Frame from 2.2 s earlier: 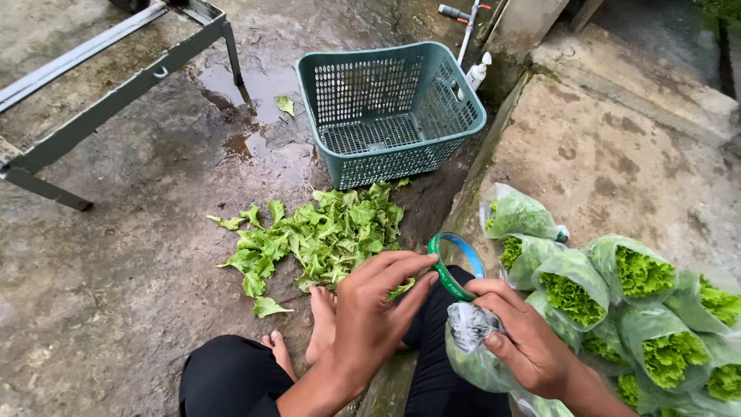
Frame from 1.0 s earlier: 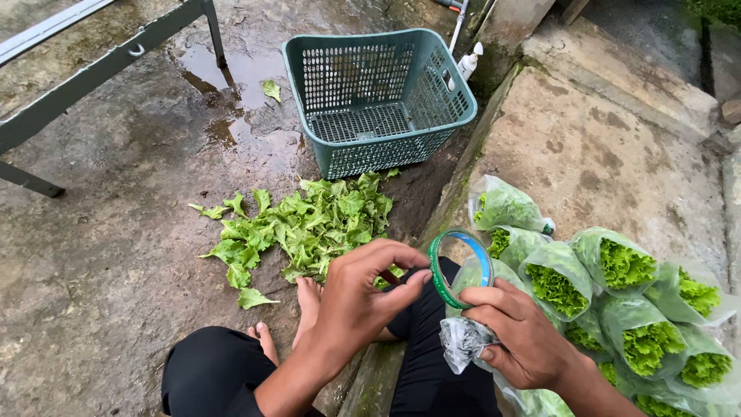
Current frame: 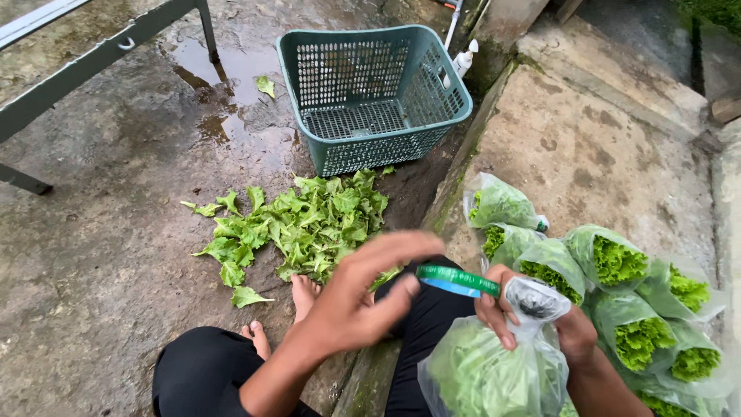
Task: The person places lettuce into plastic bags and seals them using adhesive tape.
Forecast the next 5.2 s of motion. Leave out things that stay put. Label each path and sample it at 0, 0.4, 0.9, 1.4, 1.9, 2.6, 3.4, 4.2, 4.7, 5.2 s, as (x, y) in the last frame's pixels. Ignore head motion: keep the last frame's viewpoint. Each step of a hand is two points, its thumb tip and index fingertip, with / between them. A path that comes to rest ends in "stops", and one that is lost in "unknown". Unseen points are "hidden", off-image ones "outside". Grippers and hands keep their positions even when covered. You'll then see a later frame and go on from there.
green adhesive tape roll: (457, 281) (445, 299) (444, 299) (463, 262) (453, 269) (459, 256) (466, 257) (455, 270) (461, 260) (453, 267)
plastic bag of lettuce: (492, 368) (494, 363) (501, 355) (497, 343) (494, 322) (479, 329) (482, 289) (478, 297) (474, 310) (477, 296)
left hand: (417, 285)/(441, 255) (420, 314)/(442, 309) (426, 326)/(432, 320) (432, 284)/(435, 270) (423, 276)/(419, 278) (415, 273)/(411, 259) (436, 286)/(426, 254) (414, 281)/(410, 279) (424, 278)/(424, 258) (418, 275)/(414, 278)
right hand: (539, 310)/(518, 328) (528, 328)/(496, 337) (514, 344)/(489, 334) (516, 329)/(493, 318) (482, 351)/(467, 316) (490, 344)/(473, 311) (480, 355)/(470, 310) (473, 367)/(461, 323) (484, 354)/(472, 313) (470, 362)/(460, 319)

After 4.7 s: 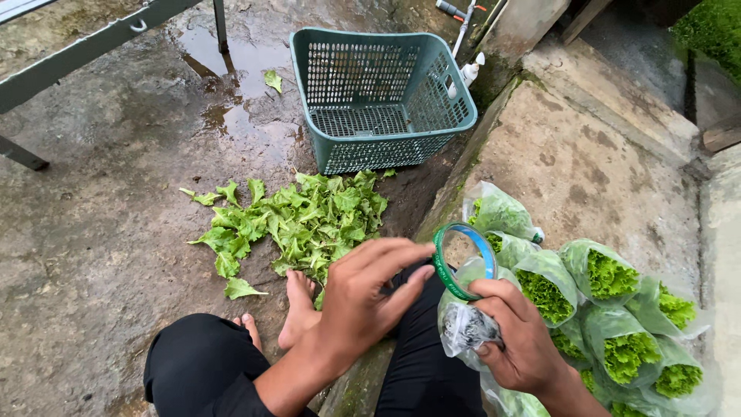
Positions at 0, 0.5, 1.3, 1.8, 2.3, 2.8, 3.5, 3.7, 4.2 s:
green adhesive tape roll: (464, 261) (458, 266) (460, 262) (454, 268) (450, 288) (412, 241) (403, 236) (404, 253) (427, 290)
plastic bag of lettuce: (475, 310) (478, 297) (476, 309) (474, 310) (479, 371) (458, 346) (444, 358) (448, 333) (523, 278)
left hand: (431, 274)/(433, 254) (425, 272)/(422, 273) (432, 276)/(431, 264) (422, 272)/(419, 274) (428, 309)/(449, 276) (409, 276)/(412, 258) (400, 255)/(397, 250) (407, 263)/(396, 259) (410, 306)/(426, 305)
right hand: (483, 353)/(471, 314) (469, 361)/(460, 319) (474, 354)/(465, 315) (474, 364)/(461, 323) (535, 327)/(478, 322) (494, 308)/(453, 296) (453, 313)/(417, 279) (436, 311)/(420, 305) (476, 330)/(460, 307)

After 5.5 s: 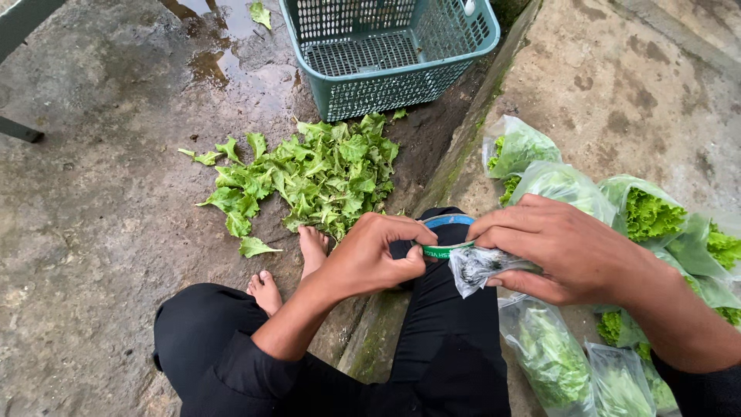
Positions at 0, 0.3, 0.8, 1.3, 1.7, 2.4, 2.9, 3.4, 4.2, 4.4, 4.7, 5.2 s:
green adhesive tape roll: (447, 236) (449, 236) (454, 207) (445, 196) (432, 201) (417, 227) (439, 216) (428, 217) (432, 214) (435, 216) (435, 210) (442, 217)
plastic bag of lettuce: (550, 214) (548, 218) (506, 284) (493, 273) (495, 283) (521, 346) (517, 354) (514, 357) (511, 359) (516, 360) (518, 358) (529, 363)
left hand: (417, 257)/(436, 255) (434, 263)/(442, 253) (441, 235)/(427, 198) (422, 218)/(419, 212) (404, 212)/(403, 215) (407, 225)/(406, 224) (431, 260)/(424, 265) (428, 260)/(423, 262) (427, 268)/(424, 265) (429, 269)/(428, 270) (433, 269)/(433, 270) (416, 248)/(443, 236)
right hand: (495, 285)/(479, 257) (500, 286)/(486, 260) (476, 272)/(466, 257) (448, 264)/(448, 247) (443, 261)/(443, 251) (443, 262)/(449, 285) (427, 265)/(435, 293) (428, 267)/(440, 290) (429, 265)/(433, 281) (432, 270)/(436, 287) (433, 258)/(434, 280) (437, 282)/(453, 310)

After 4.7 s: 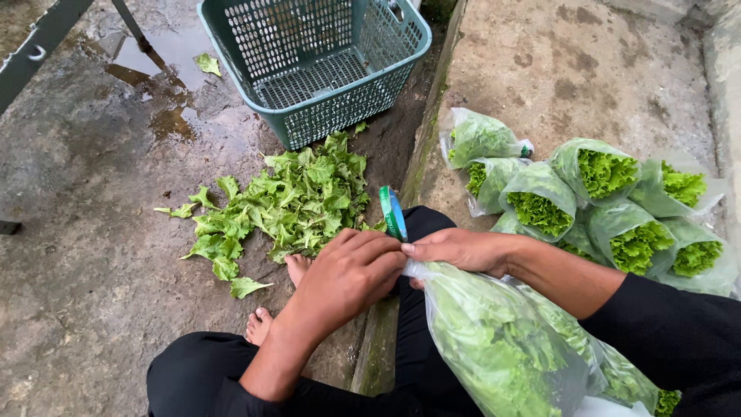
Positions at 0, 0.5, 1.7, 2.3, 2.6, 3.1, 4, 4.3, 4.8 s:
green adhesive tape roll: (393, 214) (399, 220) (377, 222) (366, 212) (371, 210) (380, 222) (415, 262) (389, 235) (385, 232)
plastic bag of lettuce: (498, 338) (506, 340) (479, 316) (448, 321) (478, 338) (481, 332) (485, 319) (467, 334) (469, 338)
left hand: (398, 271)/(398, 272) (382, 255)/(402, 238) (394, 241)/(406, 224) (355, 204)/(374, 228) (376, 219)/(377, 184) (394, 243)/(392, 199) (416, 269)/(427, 242) (388, 231)/(400, 213) (385, 215)/(395, 226)
right hand: (404, 260)/(411, 281) (406, 283)/(427, 306) (404, 295)/(409, 284) (393, 259)/(394, 265) (399, 319)/(399, 305) (420, 300)/(392, 290) (404, 285)/(415, 279) (395, 297)/(412, 300) (386, 303)/(416, 302)

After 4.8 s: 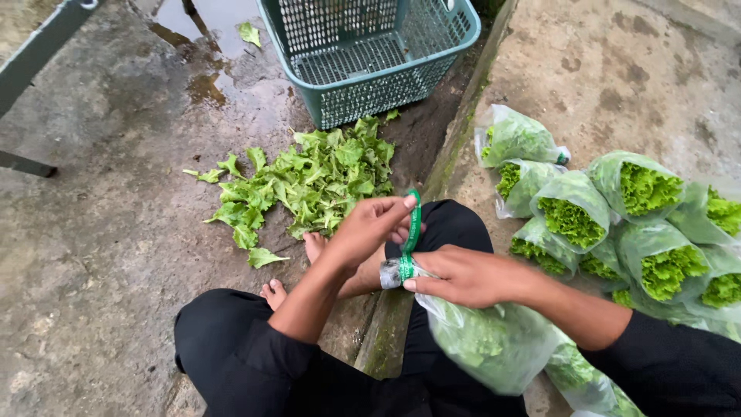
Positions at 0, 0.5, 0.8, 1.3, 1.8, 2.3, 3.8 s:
green adhesive tape roll: (412, 220) (426, 192) (429, 206) (425, 227) (437, 223) (452, 207) (492, 245)
plastic bag of lettuce: (486, 336) (381, 293) (381, 256) (363, 260) (385, 262) (387, 267) (409, 231)
left hand: (415, 204)/(422, 216) (408, 223)/(396, 215) (391, 213)/(396, 204) (417, 236)/(406, 218) (417, 245)/(415, 231) (410, 253)/(405, 241) (414, 105)/(443, 138)
right hand: (406, 290)/(435, 293) (399, 235)/(394, 235) (444, 291)/(442, 276) (424, 246)/(424, 250) (424, 243)/(426, 244) (419, 238)/(431, 244) (498, 267)/(484, 239)

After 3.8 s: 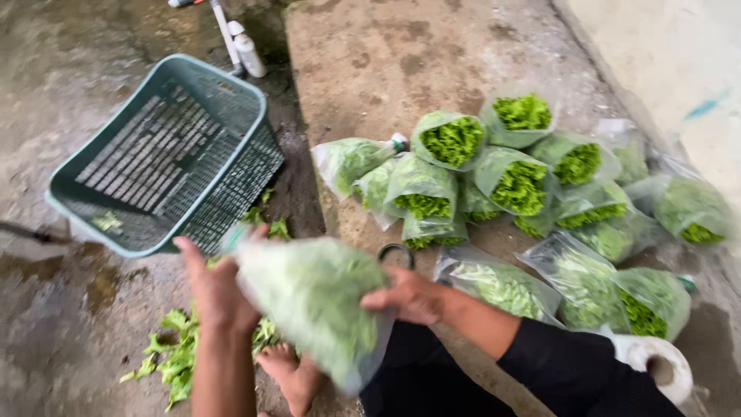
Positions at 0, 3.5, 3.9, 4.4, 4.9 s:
plastic bag of lettuce: (315, 303) (389, 145) stops
plastic bag of lettuce: (688, 208) outside (404, 203) (227, 338) (239, 311)
left hand: (186, 246)/(257, 232) (283, 295)/(286, 272) (299, 271)/(312, 217) (141, 345)/(195, 304) (116, 364)/(146, 319)
right hand: (363, 311)/(349, 285) outside (467, 204)/(455, 209) (279, 292)/(266, 304) (312, 321)/(310, 248)

